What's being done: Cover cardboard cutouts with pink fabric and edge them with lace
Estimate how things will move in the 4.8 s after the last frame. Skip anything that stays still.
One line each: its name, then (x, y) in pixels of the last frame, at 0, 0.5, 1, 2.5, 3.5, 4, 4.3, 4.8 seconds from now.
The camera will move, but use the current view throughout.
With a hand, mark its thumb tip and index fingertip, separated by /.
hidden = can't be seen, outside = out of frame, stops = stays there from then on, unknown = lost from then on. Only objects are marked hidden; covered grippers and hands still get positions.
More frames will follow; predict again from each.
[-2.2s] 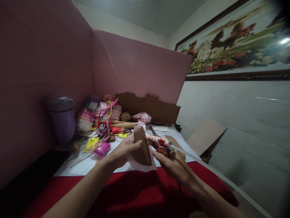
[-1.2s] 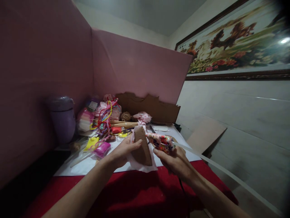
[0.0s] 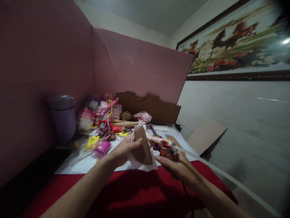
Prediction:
right hand: (156, 155)/(165, 164) (155, 147)/(156, 152) (155, 149)/(155, 153) (156, 155)/(155, 162) (157, 153)/(154, 156) (158, 157)/(154, 157) (158, 154)/(153, 154) (159, 158)/(154, 157)

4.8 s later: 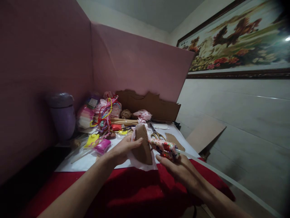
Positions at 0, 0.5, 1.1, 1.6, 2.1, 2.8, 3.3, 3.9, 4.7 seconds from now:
floral-patterned hot glue gun: (165, 148) (165, 150) (163, 151) (165, 152) (164, 152) (164, 156) (165, 152) (165, 151) (167, 153)
right hand: (158, 155)/(154, 155) (159, 157)/(154, 155) (157, 157)/(151, 150) (159, 159)/(155, 156) (157, 157)/(153, 149) (158, 162)/(151, 151) (159, 158)/(154, 153) stops

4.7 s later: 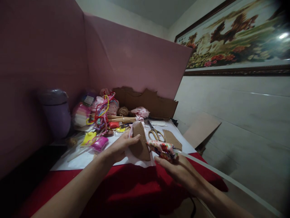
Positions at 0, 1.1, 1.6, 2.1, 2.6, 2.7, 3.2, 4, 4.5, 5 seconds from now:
floral-patterned hot glue gun: (164, 149) (163, 150) (165, 155) (164, 156) (162, 153) (163, 156) (163, 149) (165, 158) (162, 152) (166, 154)
right hand: (157, 154)/(150, 149) (157, 157)/(151, 154) (158, 161)/(151, 154) (157, 163)/(151, 157) (156, 159)/(151, 157) (157, 161)/(152, 157) (157, 155)/(153, 156) (158, 164)/(153, 161) (156, 158)/(151, 158) (159, 162)/(154, 162)

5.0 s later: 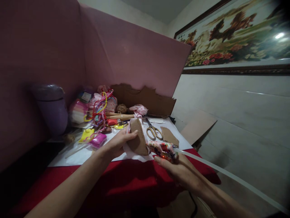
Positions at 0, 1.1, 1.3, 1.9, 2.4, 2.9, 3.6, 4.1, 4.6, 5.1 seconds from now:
floral-patterned hot glue gun: (163, 150) (163, 152) (164, 155) (163, 156) (165, 157) (165, 153) (162, 154) (165, 155) (165, 155) (162, 156)
left hand: (140, 132)/(143, 130) (140, 132)/(142, 127) (139, 132)/(142, 127) (139, 132)/(142, 128) (139, 131)/(142, 127) (138, 131)/(141, 128) (139, 131)/(141, 128) (138, 131)/(141, 127) (137, 131)/(140, 127) (136, 130)/(139, 126)
right hand: (156, 157)/(152, 157) (155, 157)/(153, 158) (157, 161)/(151, 158) (157, 162)/(153, 163) (158, 162)/(155, 164) (157, 160)/(154, 161) (155, 161)/(151, 158) (156, 161)/(151, 157) (157, 161)/(153, 161) (155, 162)/(151, 158)

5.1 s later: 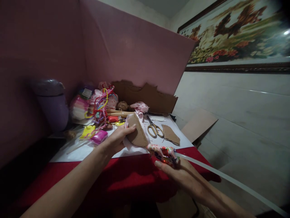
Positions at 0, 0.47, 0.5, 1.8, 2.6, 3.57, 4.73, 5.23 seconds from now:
cardboard cutout backed with pink fabric: (136, 133) (136, 134) (136, 134) (136, 134) (136, 133) (137, 132) (134, 125) (134, 126)
floral-patterned hot glue gun: (164, 154) (164, 151) (164, 151) (166, 153) (168, 152) hidden (176, 137) (176, 137)
left hand: (138, 127)/(140, 123) (139, 128)/(141, 124) (139, 128)/(141, 124) (139, 127)/(140, 123) (138, 127)/(140, 123) (140, 127)/(141, 124) (135, 124)/(136, 122) (133, 122)/(137, 119)

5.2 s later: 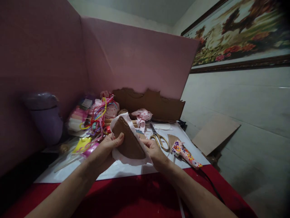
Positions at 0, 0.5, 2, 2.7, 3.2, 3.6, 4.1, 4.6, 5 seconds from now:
cardboard cutout backed with pink fabric: (128, 140) (128, 141) (128, 142) (129, 142) (129, 141) (128, 141) (127, 141) (127, 142) (132, 145)
left hand: (126, 136)/(131, 132) (127, 137)/(132, 132) (128, 136)/(131, 132) (128, 137)/(132, 131) (127, 136)/(130, 130) (127, 136)/(131, 132) (128, 136)/(131, 130) (129, 136)/(131, 134) (133, 142)/(137, 139)
right hand: (137, 142)/(133, 152) (139, 140)/(128, 151) (140, 141)/(142, 146) (144, 135)/(140, 140) (141, 138)/(134, 143) (139, 139)/(132, 146) (138, 143)/(142, 157) (138, 142)/(137, 154) (142, 135)/(137, 144)

